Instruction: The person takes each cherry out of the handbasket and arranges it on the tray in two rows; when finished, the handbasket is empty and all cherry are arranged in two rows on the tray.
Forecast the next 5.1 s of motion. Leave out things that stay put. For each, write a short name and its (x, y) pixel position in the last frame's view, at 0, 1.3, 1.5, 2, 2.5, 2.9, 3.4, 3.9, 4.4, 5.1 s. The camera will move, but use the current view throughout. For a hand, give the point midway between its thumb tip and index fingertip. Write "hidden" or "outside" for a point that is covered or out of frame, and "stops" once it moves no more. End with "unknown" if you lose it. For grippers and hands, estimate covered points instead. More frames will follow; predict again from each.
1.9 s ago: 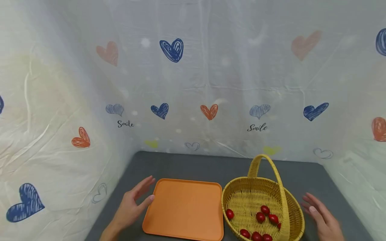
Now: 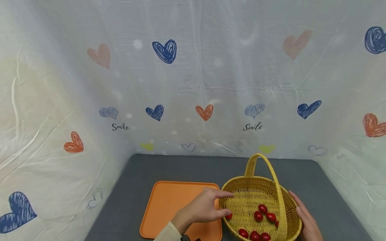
red cherry: (229, 216) (240, 208) (242, 207) (244, 210) (250, 207) (242, 207) (219, 199) (191, 193) (163, 187) (160, 190)
left hand: (232, 204) (233, 214) (242, 213) (242, 215) (253, 208) (244, 207) (219, 199) (192, 194) (164, 189) (163, 193)

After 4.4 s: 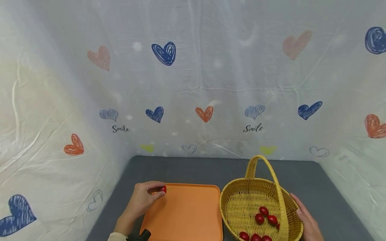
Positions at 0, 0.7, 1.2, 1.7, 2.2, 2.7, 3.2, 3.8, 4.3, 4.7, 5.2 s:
left hand: (164, 191) (163, 195) (162, 192) (176, 192) (198, 199) (216, 201) (232, 205) (249, 210) (265, 221) (266, 225) (261, 225)

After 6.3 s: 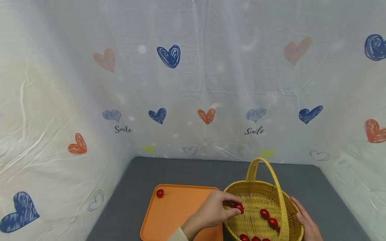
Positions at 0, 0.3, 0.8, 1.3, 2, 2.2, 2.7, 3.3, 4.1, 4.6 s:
red cherry: (239, 209) (225, 206) (197, 202) (181, 197) (176, 192) stops
left hand: (242, 209) (227, 207) (199, 203) (182, 199) (178, 193) (178, 193) (177, 193) (182, 190) (229, 200) (253, 207)

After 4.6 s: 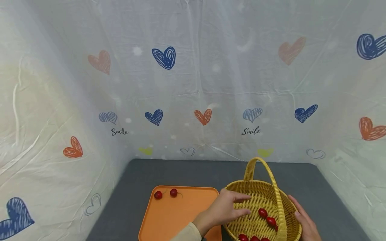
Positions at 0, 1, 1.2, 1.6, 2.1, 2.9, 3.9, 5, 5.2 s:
red cherry: (263, 213) (263, 214) (260, 214) (254, 213) (251, 211) (246, 206) (190, 191) (185, 194) (185, 194)
left hand: (251, 206) (267, 220) (262, 219) (259, 216) (253, 216) (249, 206) (192, 193) (189, 195) (189, 195)

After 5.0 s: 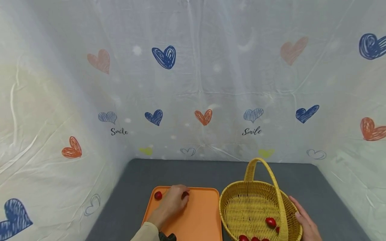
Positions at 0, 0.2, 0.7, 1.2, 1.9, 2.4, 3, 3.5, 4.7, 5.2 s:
red cherry: (271, 222) (271, 222) (271, 222) (271, 222) (271, 222) (271, 222) (271, 225) (264, 222) (261, 217) (256, 209)
left hand: (189, 195) (189, 196) (192, 194) (211, 194) (247, 209) (269, 220) (275, 234) (267, 227) (265, 218) (259, 209)

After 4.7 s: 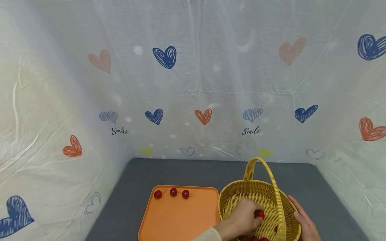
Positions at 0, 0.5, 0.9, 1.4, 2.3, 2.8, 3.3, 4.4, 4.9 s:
red cherry: (261, 216) (255, 208) (237, 199) (208, 186) (202, 193) stops
left hand: (264, 217) (258, 208) (240, 198) (210, 187) (204, 195) (204, 196) (211, 189) (245, 227) (248, 236)

